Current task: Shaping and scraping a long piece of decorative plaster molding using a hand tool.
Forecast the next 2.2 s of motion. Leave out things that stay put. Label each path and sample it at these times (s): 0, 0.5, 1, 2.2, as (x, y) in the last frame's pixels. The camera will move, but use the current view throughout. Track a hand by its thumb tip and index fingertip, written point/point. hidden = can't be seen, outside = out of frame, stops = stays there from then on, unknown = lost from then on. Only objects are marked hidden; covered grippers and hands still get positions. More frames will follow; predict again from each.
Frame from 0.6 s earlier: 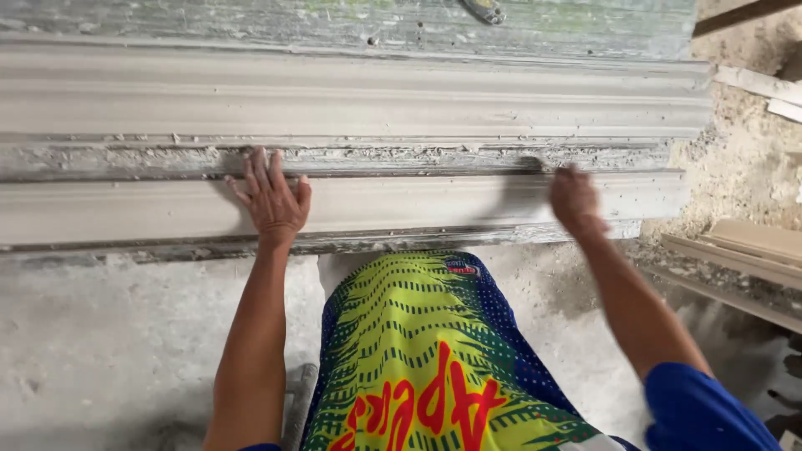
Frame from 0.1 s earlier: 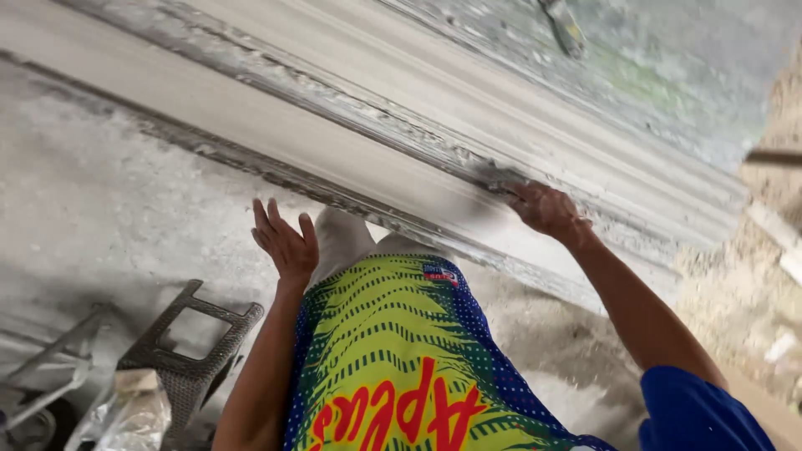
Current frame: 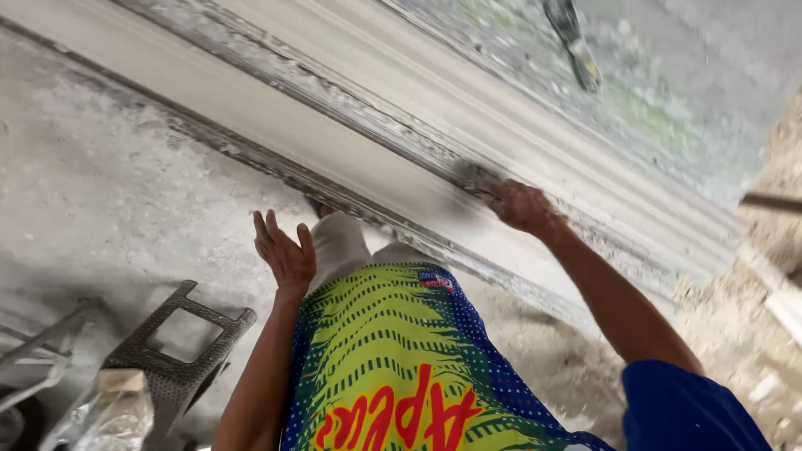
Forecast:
small metal hand scraper: (480, 184) (240, 40) outside outside
left hand: (305, 223)/(271, 208) (148, 168)/(112, 154) outside outside
right hand: (483, 200)/(483, 188) (241, 46)/(249, 40) outside outside

